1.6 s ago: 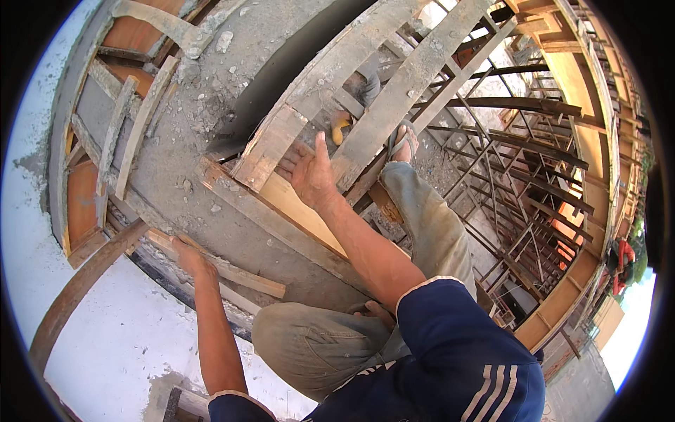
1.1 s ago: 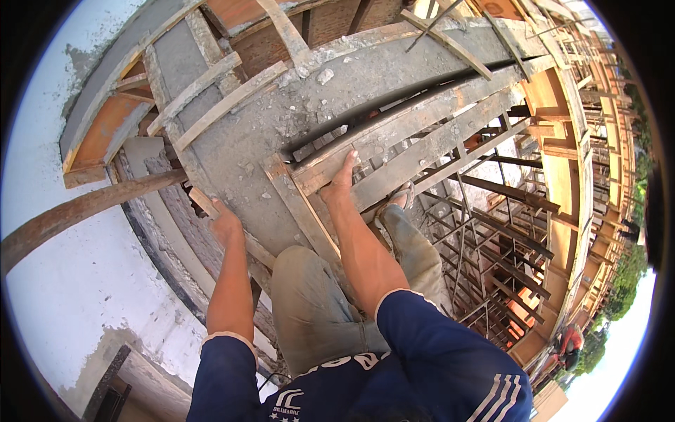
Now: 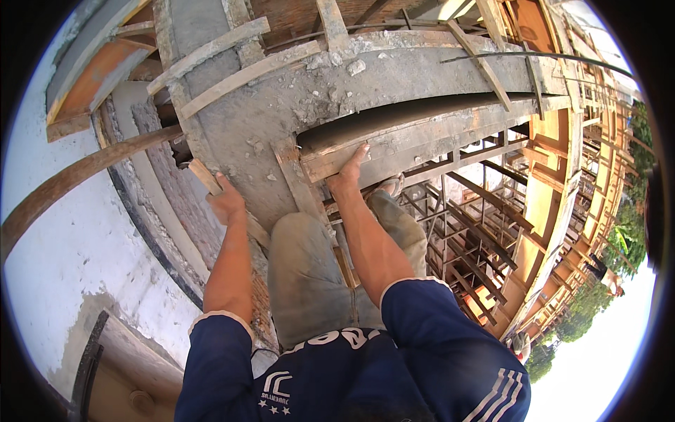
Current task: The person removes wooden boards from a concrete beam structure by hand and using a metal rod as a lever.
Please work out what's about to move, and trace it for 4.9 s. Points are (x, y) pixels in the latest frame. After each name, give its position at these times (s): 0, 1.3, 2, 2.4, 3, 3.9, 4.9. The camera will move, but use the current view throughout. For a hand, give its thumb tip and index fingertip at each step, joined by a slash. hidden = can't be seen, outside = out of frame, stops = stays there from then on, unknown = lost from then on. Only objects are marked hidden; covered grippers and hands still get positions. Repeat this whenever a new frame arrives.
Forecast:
long wooden formwork panel: (435, 127) (432, 120) (434, 121) (430, 124) (429, 127) (423, 125) (460, 135)
left hand: (220, 172)/(212, 196) (218, 171)/(212, 194) (219, 169)/(213, 192) (218, 170)/(211, 194) (216, 171)/(210, 191) (352, 161)/(331, 130) (342, 170)/(310, 141)
right hand: (368, 145)/(342, 141) (366, 146)/(341, 139) (366, 143)/(345, 137) (369, 147)/(345, 138) (359, 152)/(341, 145) (398, 241)/(409, 235) (405, 232)/(413, 231)

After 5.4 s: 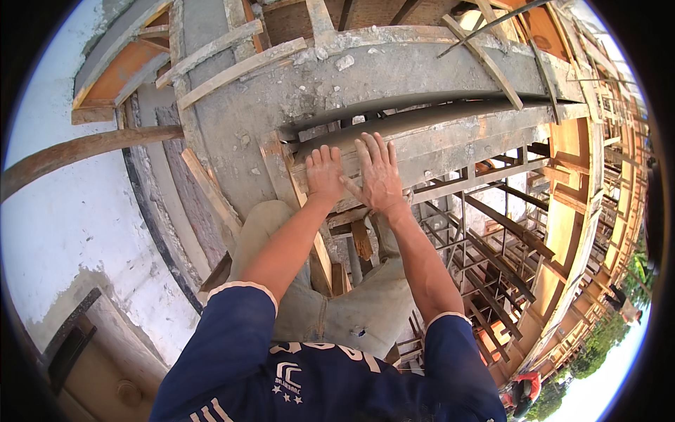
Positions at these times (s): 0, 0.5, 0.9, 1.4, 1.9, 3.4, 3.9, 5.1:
long wooden formwork panel: (438, 132) (429, 127) (430, 124) (425, 124) (424, 124) (453, 129) (421, 126) (429, 131)
left hand: (334, 175)/(333, 158) (336, 163)/(333, 149) (335, 162)/(332, 143) (334, 159)/(332, 148) (333, 163)/(333, 148) (338, 181)/(337, 158) (335, 171)/(337, 145) (348, 176)/(343, 158)
right hand: (349, 174)/(360, 140) (354, 179)/(353, 146) (382, 188)/(396, 174) (377, 182)/(387, 172) (362, 200)/(371, 190) (370, 154)/(359, 151) (368, 138)/(356, 135) (356, 161)/(337, 158)

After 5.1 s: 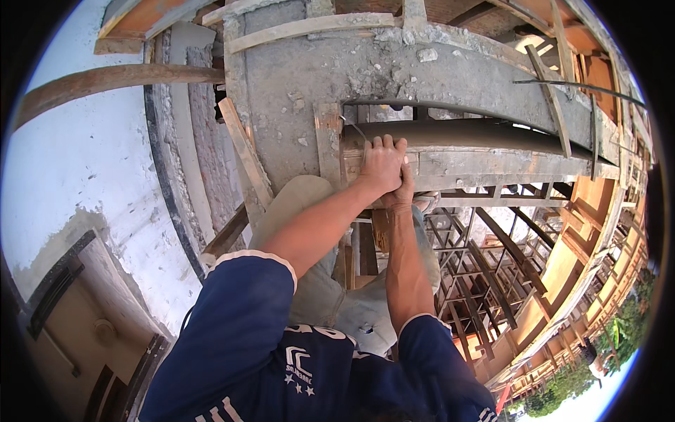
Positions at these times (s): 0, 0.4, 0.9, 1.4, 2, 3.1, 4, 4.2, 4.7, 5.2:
long wooden formwork panel: (487, 153) (492, 161) (505, 171) (519, 163) (504, 167) (529, 165) (543, 237) (539, 231) (544, 268) (539, 273)
left hand: (395, 170)/(396, 151) (392, 175)/(394, 154) (388, 196)/(390, 177) (386, 188)/(387, 173) (381, 188)/(381, 169) (380, 200)/(380, 175) (407, 287)/(416, 265) (392, 271)/(407, 237) (377, 330)/(410, 306) (376, 339)/(406, 312)
right hand: (408, 158)/(387, 148) (404, 167)/(385, 156) (397, 189)/(381, 180) (394, 177)/(378, 169) (389, 179)/(376, 170) (385, 184)/(371, 176) (417, 271)/(409, 251) (413, 248)/(404, 232) (427, 282)/(421, 257) (432, 297)/(425, 271)

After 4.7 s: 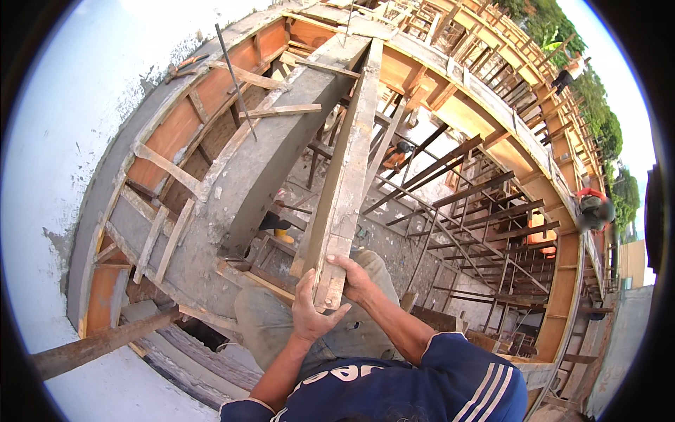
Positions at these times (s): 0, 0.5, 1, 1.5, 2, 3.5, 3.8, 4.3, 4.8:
long wooden formwork panel: (350, 158) (350, 165) (355, 160) (360, 167) (349, 189) (344, 165) (378, 93) (538, 82) (539, 18)
left hand: (348, 310)/(312, 275) (356, 314)/(316, 279) (366, 319)/(327, 281) (372, 315)/(356, 295) (376, 308)/(345, 284) (398, 318)/(329, 308) (350, 299)/(287, 250) (572, 73)/outside unknown
right hand: (330, 259)/(320, 256) (338, 258)/(326, 257) (348, 259)/(335, 256) (359, 261)/(347, 259) (370, 254)/(356, 253) (429, 177)/(391, 166) (483, 71)/(422, 42) outside (355, 25)/outside

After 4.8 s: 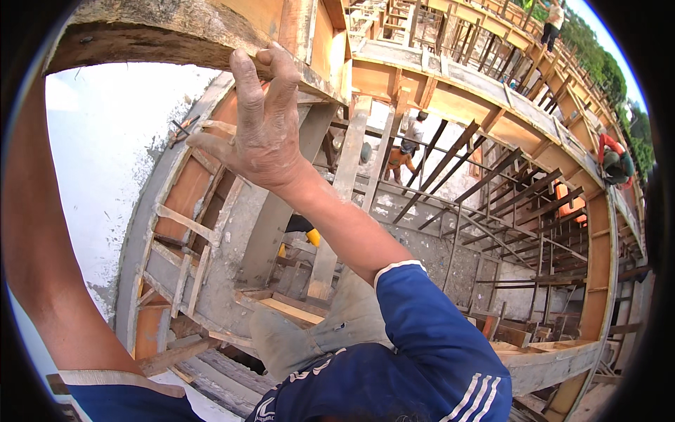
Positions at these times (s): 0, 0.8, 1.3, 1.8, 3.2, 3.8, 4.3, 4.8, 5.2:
long wooden formwork panel: (306, 26) outside (223, 37) (182, 78) (211, 71) (220, 64) (216, 67) (211, 73) (194, 81)

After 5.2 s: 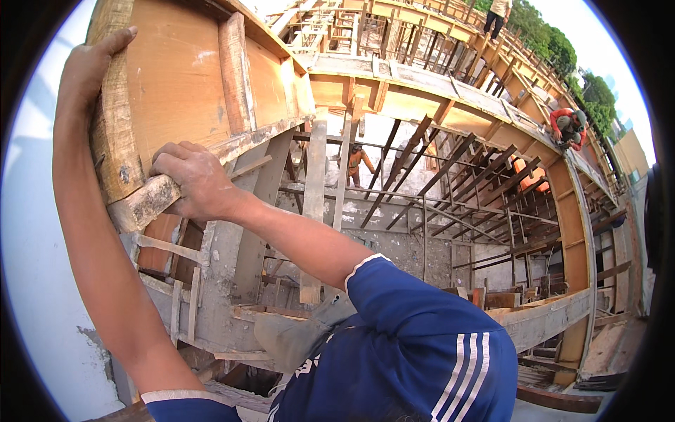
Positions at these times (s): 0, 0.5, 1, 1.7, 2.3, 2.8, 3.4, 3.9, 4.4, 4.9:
long wooden formwork panel: (243, 76) (238, 100) (218, 148) (270, 163) (275, 177) (280, 162) (259, 174) (149, 140) (98, 210) (150, 220)
left hand: (136, 31)/(124, 50) (146, 102)/(110, 108) (164, 267)/(118, 256) (246, 343)/(232, 335) (217, 363)/(212, 359) (191, 368)/(216, 356) (211, 400)/(223, 392) outside/(214, 407) outside/(251, 411) outside
right hand: (166, 199)/(162, 176) (211, 243)/(195, 231) (280, 139)/(251, 143) (287, 110)/(282, 111) (308, 127)/(302, 126) (302, 145)/(295, 146) (257, 151)/(255, 154) (101, 84)/(115, 82) (25, 209)/(41, 184) (119, 238)/(127, 232)

